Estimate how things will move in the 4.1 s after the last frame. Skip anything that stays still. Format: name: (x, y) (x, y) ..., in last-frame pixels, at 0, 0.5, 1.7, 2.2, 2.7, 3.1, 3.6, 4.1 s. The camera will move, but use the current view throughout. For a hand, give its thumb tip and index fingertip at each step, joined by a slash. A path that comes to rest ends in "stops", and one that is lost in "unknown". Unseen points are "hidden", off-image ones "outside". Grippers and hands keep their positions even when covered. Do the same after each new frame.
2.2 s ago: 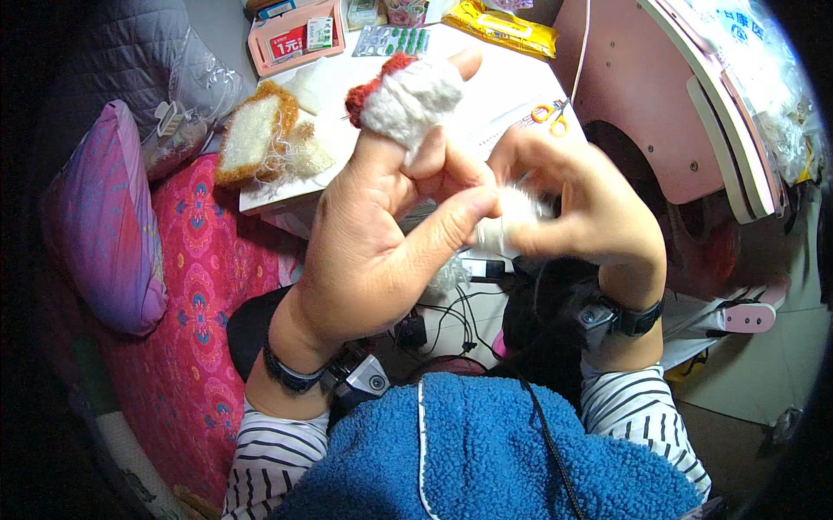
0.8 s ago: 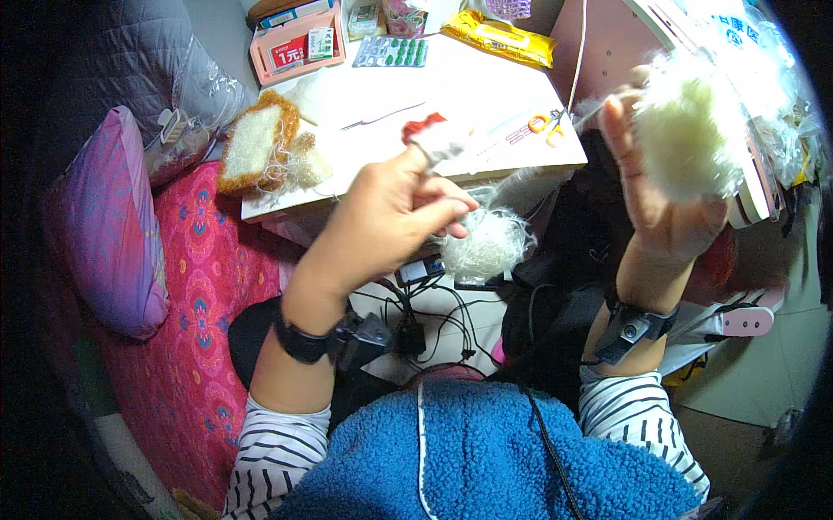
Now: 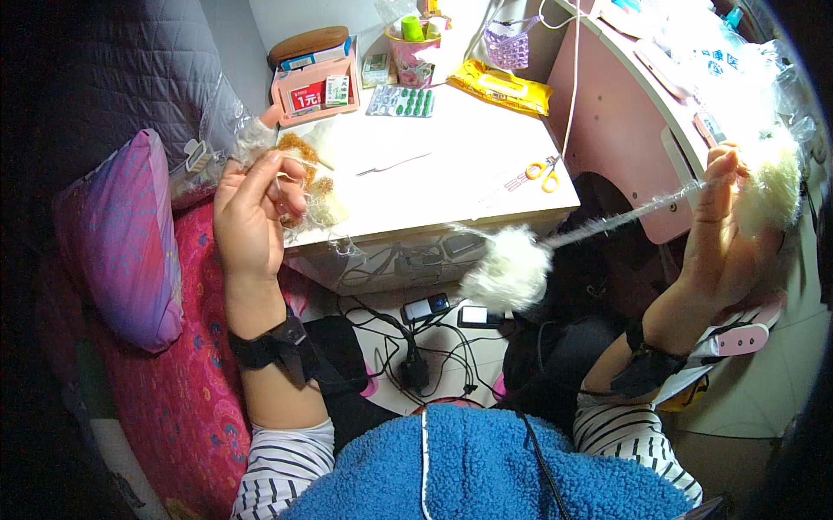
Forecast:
fluffy cream yarn ball: (768, 182) (790, 207) (557, 234) (487, 306) (492, 303) (508, 220) (505, 227) (507, 245)
tangled clump of loose white yarn: (508, 269) (514, 262) hidden (434, 318) (429, 319) (436, 319) (445, 319) hidden
left hand: (271, 153)/(278, 115) (239, 159)/(253, 147) (499, 287)/(489, 217) (419, 234)/(419, 256) (464, 264)/(447, 268) (484, 285)/(473, 276) (471, 275)/(460, 275) (483, 300)/(464, 288)
right hand: (774, 223)/(762, 160) (795, 261)/(795, 192) (584, 297)/(586, 164) (515, 326)/(481, 270) (523, 331)/(492, 271) (507, 254)/(510, 192) (509, 246)/(511, 191) (514, 271)/(507, 222)

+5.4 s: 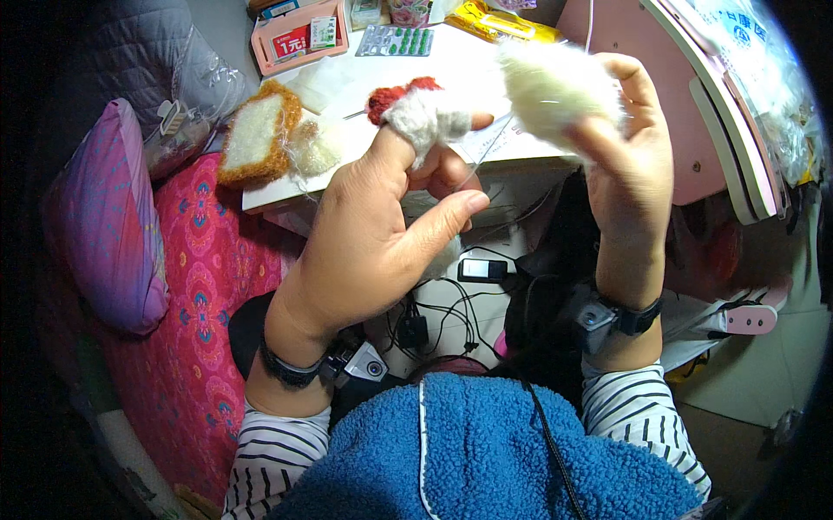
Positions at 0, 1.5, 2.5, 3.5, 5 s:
fluffy cream yarn ball: (560, 94) (577, 157) (687, 146) (527, 251) (497, 231)
tangled clump of loose white yarn: (442, 256) (500, 219) (507, 235) (414, 271) hidden
left hand: (472, 200)/(476, 125) (470, 222)/(474, 151) (536, 257)/(534, 171) (464, 170)/(416, 60) (463, 185)/(446, 77)
right hand: (586, 131)/(580, 64) (640, 152)/(543, 77) (727, 191)/(688, 83) (567, 246)/(506, 174) (518, 253)/(480, 183)

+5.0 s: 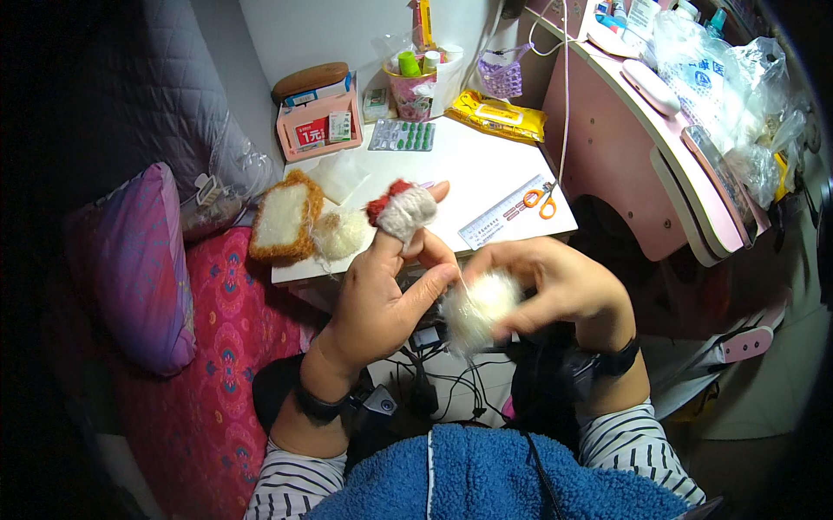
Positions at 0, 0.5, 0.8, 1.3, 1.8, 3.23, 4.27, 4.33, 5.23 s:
fluffy cream yarn ball: (484, 307) (574, 242) (638, 224) (736, 256) (772, 229) (792, 228) (500, 250) (485, 285) (490, 267)
tangled clump of loose white yarn: hidden (473, 288) (545, 272) (557, 318) (548, 183) (427, 329) (424, 339) (423, 338) hidden
left hand: (456, 274)/(441, 189) (449, 254)/(461, 250) (463, 269)/(474, 247) (490, 298)/(498, 253) (236, 193)/(257, 141) (176, 204)/(219, 158) (452, 278)/(401, 173) (448, 270)/(405, 171) (469, 283)/(455, 200)
right hand: (500, 322)/(471, 270) (614, 266)/(539, 175) (674, 247)/(611, 150) (753, 251)/(738, 185) (792, 276)/(762, 166) (805, 261)/(819, 215) (512, 244)/(530, 191) (501, 303)/(492, 250) (496, 286)/(499, 245)

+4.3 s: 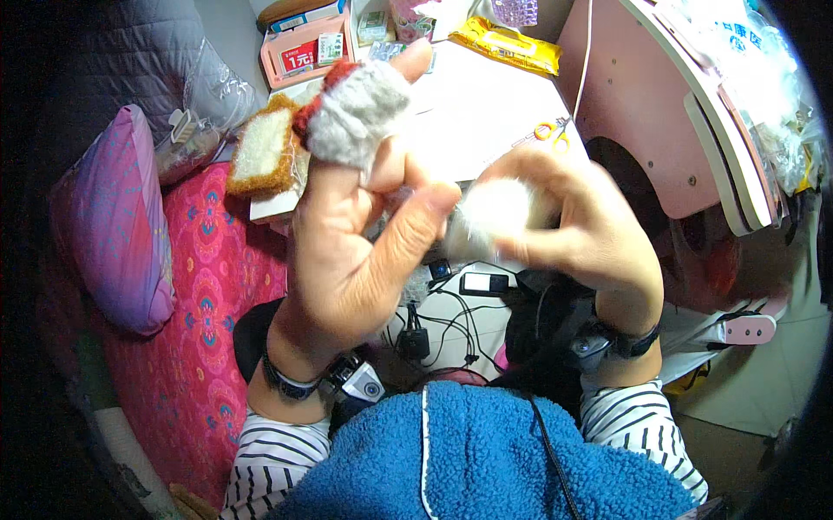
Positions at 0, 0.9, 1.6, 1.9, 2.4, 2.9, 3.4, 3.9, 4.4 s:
fluffy cream yarn ball: (495, 218) (501, 198) (597, 107) (593, 273) (619, 150) (587, 116) (540, 129) (547, 118) (533, 143)
left hand: (451, 194)/(400, 68) (477, 215)/(463, 109) (502, 231)/(472, 96) (481, 218)/(450, 90) (491, 229)/(462, 95) (497, 235)/(477, 99) (494, 226)/(466, 97) (494, 223)/(467, 97) (488, 214)/(454, 91)
right hand: (513, 243)/(505, 176) (507, 222)/(512, 173) (606, 154)/(584, 97) (605, 253)/(564, 183) (626, 189)/(578, 96) (591, 158)/(581, 89) (543, 151)/(553, 103) (545, 146)/(561, 83) (520, 165)/(538, 110)

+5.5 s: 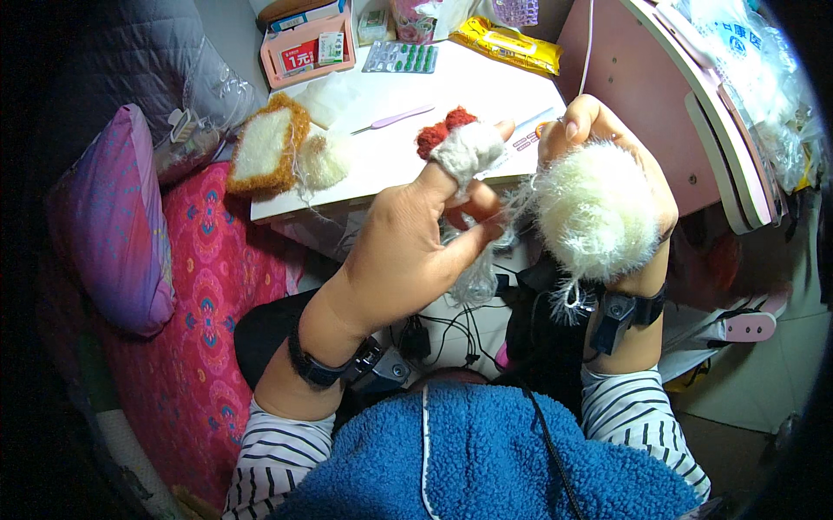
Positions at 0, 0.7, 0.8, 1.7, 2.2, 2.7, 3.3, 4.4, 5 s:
fluffy cream yarn ball: (596, 211) (752, 160) (759, 158) (699, 226) (554, 154) (554, 130) (665, 187) (764, 171) (811, 212)
tangled clump of loose white yarn: (474, 266) (420, 207) (416, 218) (400, 274) (477, 285) (420, 288) (451, 277) (446, 279) (447, 231)
left hand: (489, 227)/(497, 126) (252, 111)/(243, 60) (229, 112)/(224, 67) (441, 236)/(442, 143) (463, 204)/(451, 99) (476, 219)/(471, 121) (454, 221)/(466, 123) (356, 168)/(382, 80) (210, 119)/(223, 65)
right hand: (658, 233)/(557, 122) (775, 183)/(736, 98) (781, 195)/(748, 106) (735, 257)/(701, 123) (545, 185)/(553, 132) (546, 152)/(567, 105) (714, 197)/(621, 100) (788, 195)/(753, 101) unknown

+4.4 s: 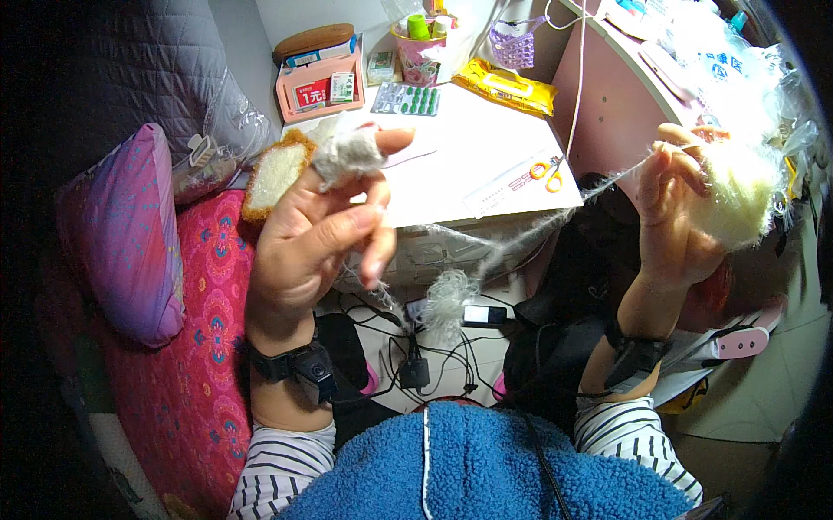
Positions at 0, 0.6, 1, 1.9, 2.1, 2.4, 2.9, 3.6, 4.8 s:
fluffy cream yarn ball: (735, 195) (790, 225) (823, 269) (814, 257) (820, 262) hidden (820, 289) (810, 299) (823, 273)
tangled clump of loose white yarn: (446, 304) (448, 265) (467, 224) (473, 221) (441, 253) (445, 259) (458, 248) (495, 283) (459, 345)
left hand: (374, 211)/(394, 133) (237, 152)/(248, 102) (238, 151)/(236, 116) (202, 156)/(195, 127) (200, 157)/(192, 128) (205, 157)/(196, 130) (209, 156)/(201, 131) (207, 156)/(200, 134) (238, 193)/(231, 176)
right hand: (761, 213)/(724, 131) (805, 273)/(813, 211) unknown

